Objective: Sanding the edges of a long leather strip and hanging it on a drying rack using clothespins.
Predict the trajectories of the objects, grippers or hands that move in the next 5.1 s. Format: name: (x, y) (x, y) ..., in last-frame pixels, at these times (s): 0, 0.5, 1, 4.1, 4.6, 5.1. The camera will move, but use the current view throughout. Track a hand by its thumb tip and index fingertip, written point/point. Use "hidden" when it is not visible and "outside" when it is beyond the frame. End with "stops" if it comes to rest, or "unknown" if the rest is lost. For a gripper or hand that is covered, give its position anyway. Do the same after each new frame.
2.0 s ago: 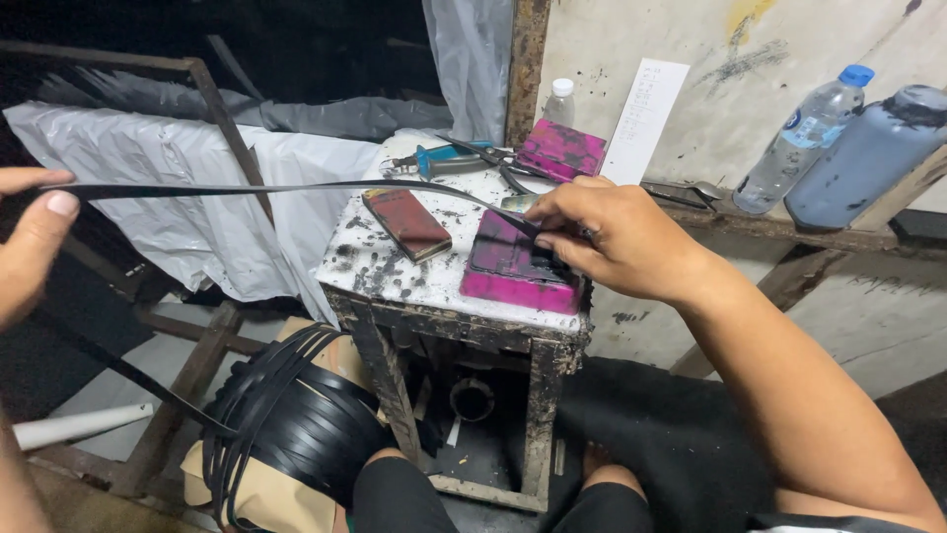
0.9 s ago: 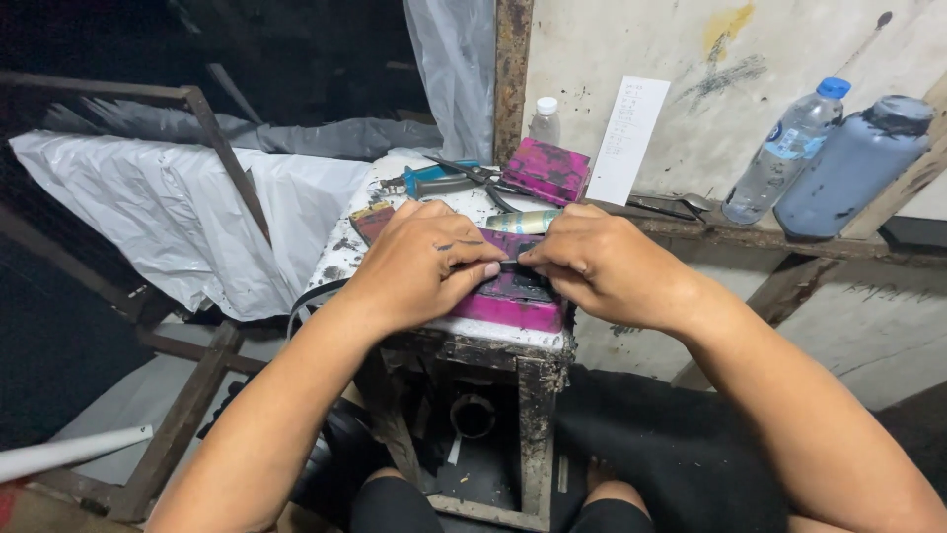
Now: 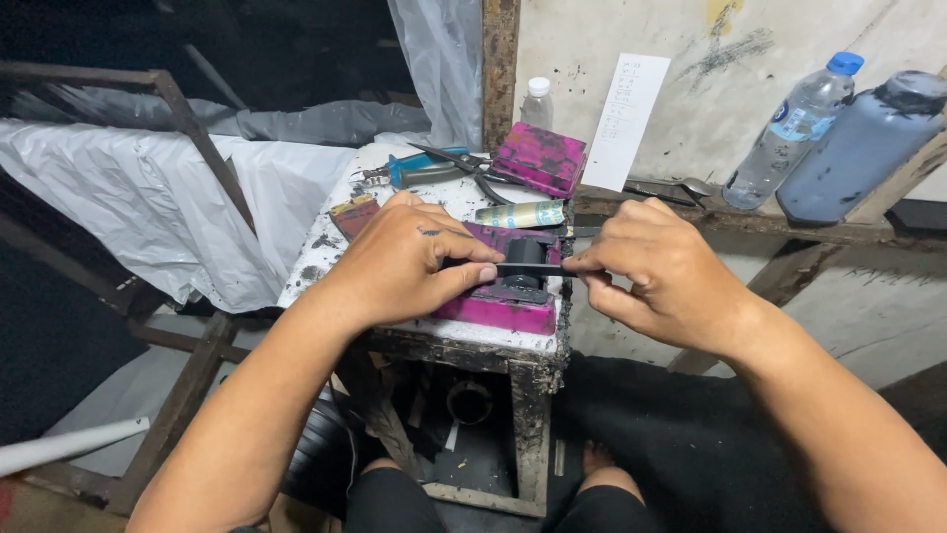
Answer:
long black leather strip: (530, 269) (534, 270) (563, 276) (656, 313) (674, 318) (686, 304)
left hand: (492, 269)/(496, 263) (494, 274)/(499, 262) (492, 275)/(498, 263) (471, 277)/(476, 278) (462, 276)/(469, 268) (449, 267)/(458, 260)
right hand: (582, 271)/(580, 275) (611, 285)/(608, 276) (673, 295)/(666, 287) unknown

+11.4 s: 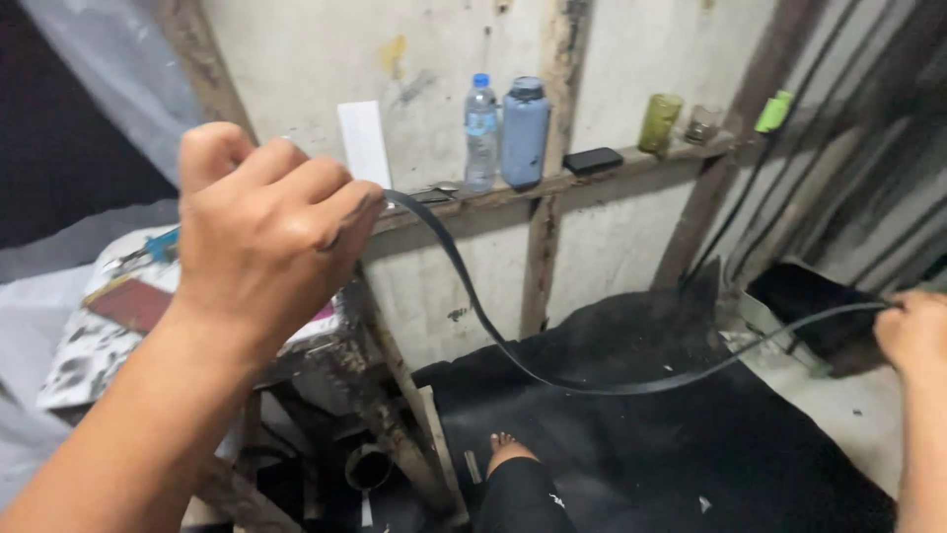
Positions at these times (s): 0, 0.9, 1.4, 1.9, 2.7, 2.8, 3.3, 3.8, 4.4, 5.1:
long black leather strip: (584, 389) (568, 359) (658, 213) (799, 86) outside outside outside outside hidden hidden
left hand: (371, 158)/(338, 226) (557, 55)/(540, 81) outside outside outside outside outside unknown
right hand: (907, 307)/(899, 295) (728, 380)/(724, 377) (779, 237)/(773, 237) outside outside outside outside unknown

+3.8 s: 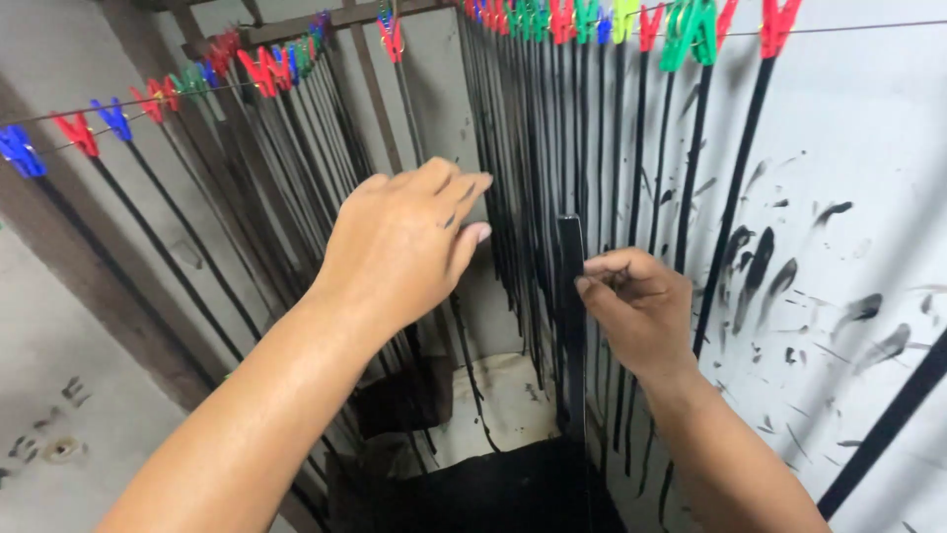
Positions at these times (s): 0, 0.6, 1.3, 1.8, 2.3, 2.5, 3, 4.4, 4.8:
long black leather strip: (576, 378) (677, 333) (694, 317) (697, 308) (714, 319) (714, 320) (709, 319) (663, 270) hidden
green clothespin: (676, 38) (676, 38) (676, 38) (670, 9) (668, 15) (666, 19) (669, 22) (681, 8) hidden
left hand: (480, 229)/(479, 185) (669, 79)/outside (705, 69)/outside (637, 38)/outside outside/(630, 1) outside outside (539, 111)/(585, 80) (448, 417)/(476, 394)
right hand: (580, 276)/(587, 264) (712, 223)/(712, 217) (733, 193)/(733, 187) (731, 175)/(729, 149) (734, 155)/(728, 132) (735, 148)/(727, 127) (730, 129)/(728, 133) (693, 136)/(699, 94) (731, 268)/(745, 250)

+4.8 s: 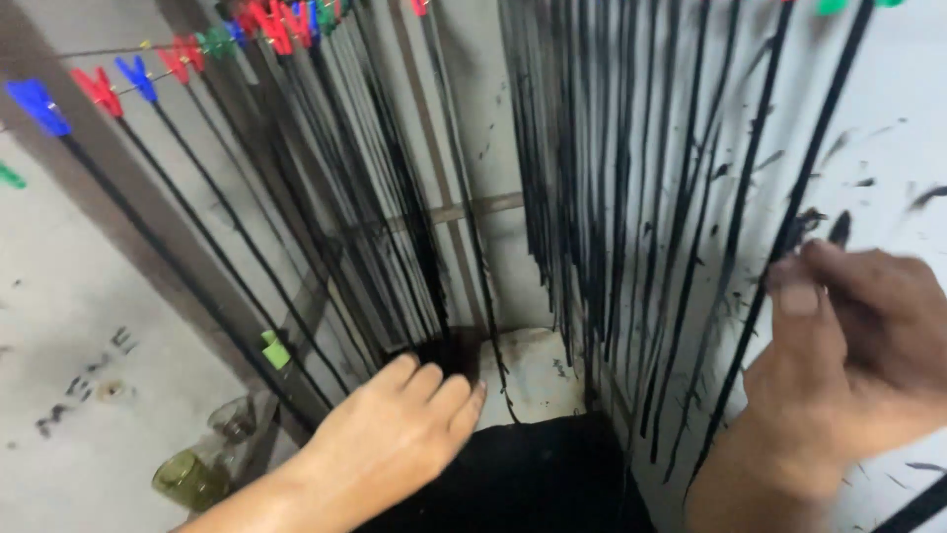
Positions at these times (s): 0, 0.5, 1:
left hand: (450, 409)/(482, 386) outside outside
right hand: (794, 268)/(814, 247) (419, 495)/(412, 488) outside

